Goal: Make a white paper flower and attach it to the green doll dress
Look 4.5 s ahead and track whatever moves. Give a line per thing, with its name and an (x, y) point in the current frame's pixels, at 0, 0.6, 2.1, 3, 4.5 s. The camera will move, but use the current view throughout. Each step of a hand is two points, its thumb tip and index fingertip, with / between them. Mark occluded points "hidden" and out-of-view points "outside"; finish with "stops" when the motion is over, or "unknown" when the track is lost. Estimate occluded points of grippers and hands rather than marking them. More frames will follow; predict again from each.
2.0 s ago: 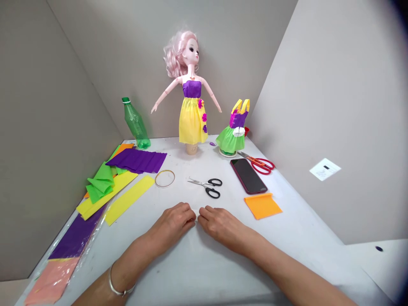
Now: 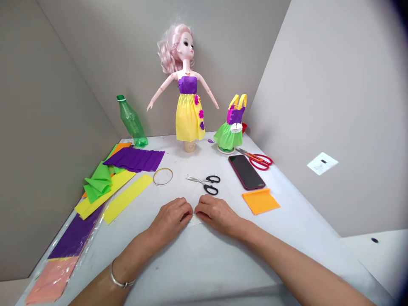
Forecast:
small white paper piece: (194, 220) (196, 220) (196, 219) (195, 211) (196, 222)
right hand: (199, 212)/(198, 216) (205, 212)/(205, 219) (207, 213)/(204, 216) (203, 206)/(201, 213) (201, 224)/(199, 221)

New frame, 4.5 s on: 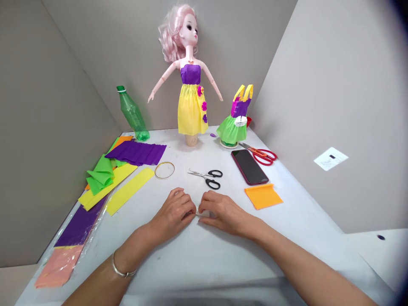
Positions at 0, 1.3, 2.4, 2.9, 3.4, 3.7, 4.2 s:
left hand: (193, 210)/(194, 215) (193, 210)/(190, 214) (192, 209)/(191, 210) (190, 209)/(194, 212) (192, 210)/(196, 215) (189, 209)/(192, 214) (186, 205)/(183, 213)
right hand: (202, 217)/(201, 215) (206, 211)/(209, 216) (206, 211)/(209, 214) (209, 212)/(206, 214) (205, 215)/(206, 221) (208, 214)/(213, 222) (211, 216)/(210, 221)

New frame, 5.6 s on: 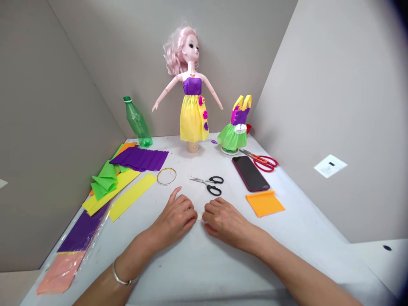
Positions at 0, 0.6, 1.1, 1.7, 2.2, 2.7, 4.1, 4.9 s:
left hand: (194, 215)/(196, 219) (196, 220)/(196, 220) (194, 216)/(195, 219) (185, 207)/(190, 210) (185, 201)/(189, 191) (194, 211)/(196, 214) (189, 211)/(190, 218) (197, 212)/(197, 214)
right hand: (207, 223)/(209, 223) (208, 218)/(207, 222) (206, 217)/(204, 220) (207, 213)/(204, 218) (206, 212)/(204, 216) (205, 212)/(203, 217) (207, 215)/(207, 219) (207, 216)/(207, 221)

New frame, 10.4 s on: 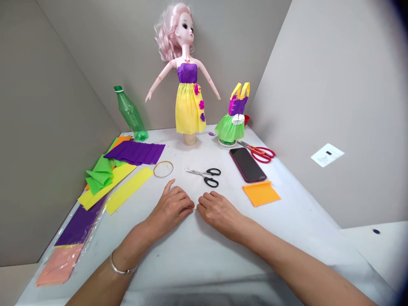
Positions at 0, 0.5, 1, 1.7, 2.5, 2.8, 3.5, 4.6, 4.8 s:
small white paper piece: (195, 207) (196, 207) (195, 206) (195, 202) (197, 199) stops
left hand: (192, 208)/(193, 209) (191, 204)/(192, 208) (191, 204)/(191, 207) (190, 201)/(190, 202) (192, 201)/(193, 203) (191, 199)/(190, 197) (190, 196)/(188, 199) (193, 197)/(188, 200) (192, 197)/(188, 195)
right hand: (204, 209)/(202, 214) (203, 204)/(200, 207) (202, 204)/(199, 208) (202, 202)/(201, 205) (202, 199)/(200, 198) (200, 201)/(200, 197) (200, 197)/(201, 199) stops

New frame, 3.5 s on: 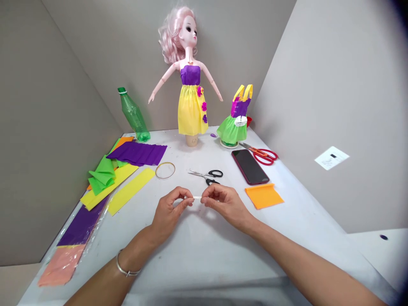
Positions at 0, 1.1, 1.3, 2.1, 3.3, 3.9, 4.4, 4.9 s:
small white paper piece: (197, 198) (197, 199) (198, 200) (199, 203) (197, 195) (197, 197) (196, 201) (199, 209)
left hand: (193, 198)/(191, 201) (195, 200)/(190, 202) (195, 200)/(190, 198) (199, 203)/(196, 209) (197, 204)/(194, 193) (193, 195)/(191, 200) (194, 197)/(193, 197) (199, 211)/(199, 213)
right hand: (202, 199)/(204, 201) (204, 200)/(205, 204) (204, 201)/(206, 204) (203, 204)/(203, 207) (204, 195)/(208, 204) (203, 196)/(207, 206) (204, 199)/(207, 206) (203, 208)/(204, 214)

